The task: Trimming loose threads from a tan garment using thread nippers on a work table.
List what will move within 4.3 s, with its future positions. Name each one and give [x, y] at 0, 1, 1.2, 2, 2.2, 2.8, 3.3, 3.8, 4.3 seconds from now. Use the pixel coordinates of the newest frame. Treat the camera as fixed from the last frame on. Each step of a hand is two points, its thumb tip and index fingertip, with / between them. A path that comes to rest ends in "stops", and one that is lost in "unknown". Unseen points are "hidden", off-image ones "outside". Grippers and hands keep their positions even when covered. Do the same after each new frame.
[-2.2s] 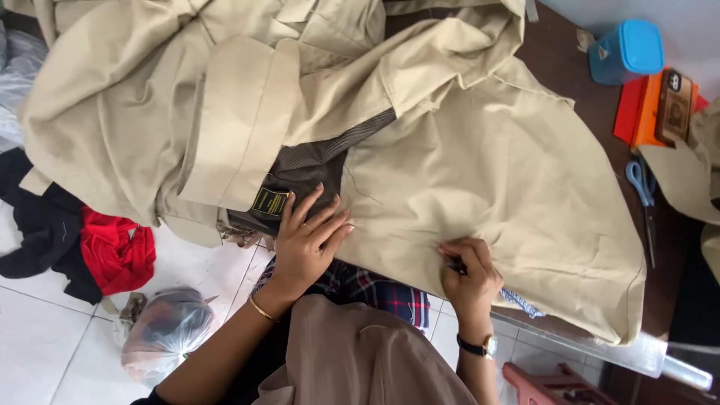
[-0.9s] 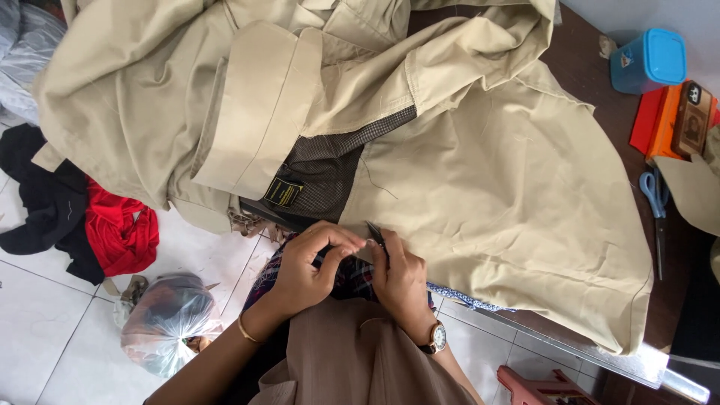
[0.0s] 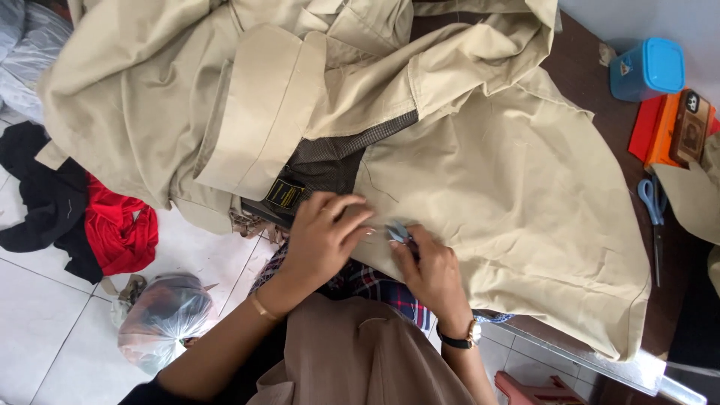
tan shirt with dark mesh lining: [405, 162] [406, 163] [407, 163] [401, 158] [402, 159] [390, 155] [387, 156] stops
thread nippers with blue patterned cord: [401, 235] [381, 235] [376, 245] [388, 261] [311, 228] [312, 250] [287, 184] [281, 185] [282, 195]
left hand: [370, 226]/[372, 215] [372, 221]/[369, 227] [366, 228]/[363, 228] [277, 180]/[268, 126] [269, 177]/[269, 133] [267, 175]/[269, 167] [261, 171]/[260, 170] [261, 169]/[258, 171] [254, 181]/[255, 187]
right hand: [392, 243]/[404, 237] [379, 242]/[389, 241] [374, 249]/[379, 247] [359, 270]/[376, 257] [294, 226]/[298, 196] [282, 261]/[303, 256] [280, 195]/[293, 200] [275, 191]/[290, 192] [270, 204]/[285, 210]

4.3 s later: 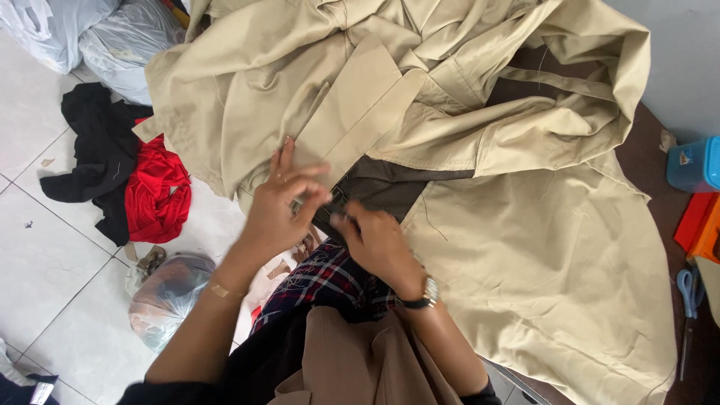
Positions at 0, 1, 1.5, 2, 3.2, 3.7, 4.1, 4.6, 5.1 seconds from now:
thread nippers with blue patterned cord: [344, 211] [415, 223] [386, 209] [357, 194] [438, 213] [418, 213] [379, 176] [386, 177] [516, 286]
left hand: [329, 195]/[327, 201] [350, 180]/[346, 177] [341, 173]/[338, 178] [339, 176]/[335, 182] [360, 157]/[364, 154] [365, 161]/[364, 162] [364, 168]/[364, 169] [355, 162]/[360, 167] [160, 204]/[133, 187]
right hand: [333, 219]/[343, 226] [414, 227]/[407, 237] [375, 215]/[375, 221] [348, 200]/[359, 207] [438, 217]/[429, 225] [408, 218]/[406, 225] [377, 188]/[389, 190] [380, 184]/[386, 190] [502, 281]/[502, 288]

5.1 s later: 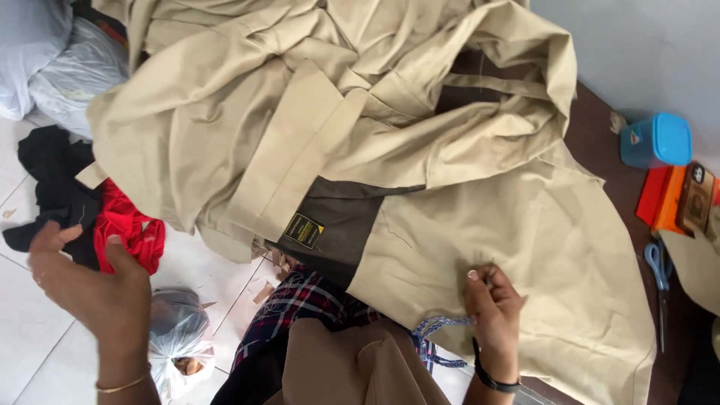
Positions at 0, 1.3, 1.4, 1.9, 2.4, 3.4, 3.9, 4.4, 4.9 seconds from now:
tan shirt with dark mesh lining: [416, 198] [419, 199] [417, 200] [419, 199] [419, 199] [423, 198] [434, 184] [441, 186] [439, 187]
thread nippers with blue patterned cord: [484, 281] [474, 277] [473, 277] [400, 221] [394, 215] [416, 253] [434, 126] [455, 190] [475, 157]
left hand: [109, 246]/[75, 234] [373, 202]/[375, 199] [372, 201]/[373, 199] [376, 191]/[379, 192] [377, 191]/[379, 194] [373, 183]/[380, 193] [371, 177]/[374, 192] [400, 167]/[400, 177] [401, 182]/[395, 195]
right hand: [471, 278]/[471, 285] [455, 267]/[458, 281] [456, 267]/[459, 279] [390, 219]/[398, 230] [388, 218]/[395, 230] [400, 262]/[395, 245] [420, 131]/[424, 94] [431, 190]/[427, 163] [449, 145]/[451, 157]

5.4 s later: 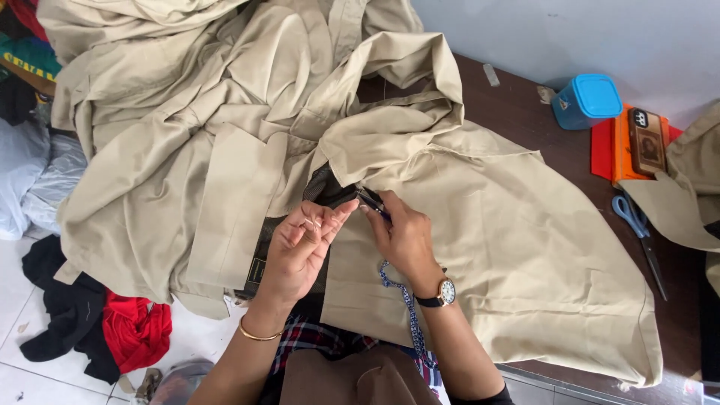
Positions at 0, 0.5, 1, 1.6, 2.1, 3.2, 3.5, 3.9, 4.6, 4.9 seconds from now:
tan shirt with dark mesh lining: [374, 202] [371, 203] [377, 209] [397, 210] [377, 224] [371, 231] stops
thread nippers with blue patterned cord: [372, 202] [506, 270] [676, 325] hidden hidden [472, 294] [471, 294] [469, 294] [458, 282] [378, 229]
left hand: [314, 220]/[319, 229] [250, 282]/[258, 313] [303, 286]/[304, 264] [303, 249]/[328, 250] [382, 278]/[361, 223] [322, 265]/[328, 269] [310, 240]/[316, 239] [355, 236]/[351, 233] [343, 230]/[342, 235] [345, 230]/[343, 234]
right hand: [365, 207]/[375, 205] [508, 265]/[511, 251] [681, 319]/[677, 313] outside [561, 313]/[557, 307] [447, 281]/[461, 269] [446, 281]/[460, 269] [446, 283]/[459, 270] [440, 275]/[451, 260] [369, 235]/[378, 222]

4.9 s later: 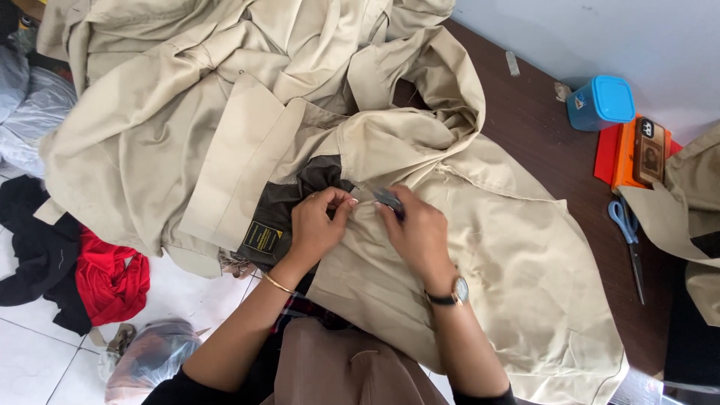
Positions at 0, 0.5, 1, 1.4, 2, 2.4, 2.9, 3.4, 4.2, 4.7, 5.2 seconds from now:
thread nippers with blue patterned cord: [388, 201] [383, 204] [380, 203] [378, 225] [385, 223] [366, 229] [360, 222] [363, 225] [486, 244] [518, 277] [616, 383]
left hand: [353, 199]/[350, 204] [354, 205]/[349, 208] [350, 204]/[349, 206] [341, 204]/[340, 200] [349, 210]/[351, 216] [345, 213]/[343, 218] [349, 218]/[346, 223] [348, 222]/[347, 224] [156, 319]/[146, 314] [341, 229]/[333, 223] [229, 243]/[224, 263]
right hand: [379, 207]/[388, 195] [379, 211]/[384, 199] [377, 205]/[379, 201] [371, 232]/[376, 219] [375, 226]/[380, 220] [360, 235]/[367, 224] [360, 230]/[365, 221] [362, 231]/[367, 224] [460, 233]/[465, 234] [494, 267]/[492, 268] [589, 375]/[584, 366]

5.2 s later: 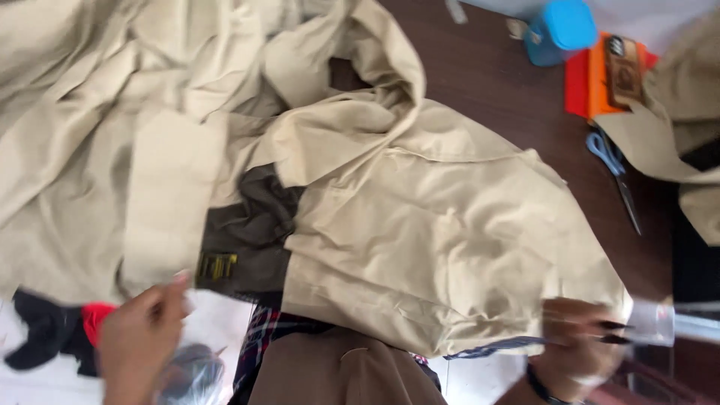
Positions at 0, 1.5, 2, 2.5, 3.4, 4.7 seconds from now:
tan shirt with dark mesh lining: [335, 202] [348, 233] [343, 201] [337, 168] [349, 176] [334, 167]
thread nippers with blue patterned cord: [608, 333] hidden hidden [617, 350] [619, 285] [401, 207]
left hand: [184, 279]/[187, 299] [49, 232]/[66, 234] unknown

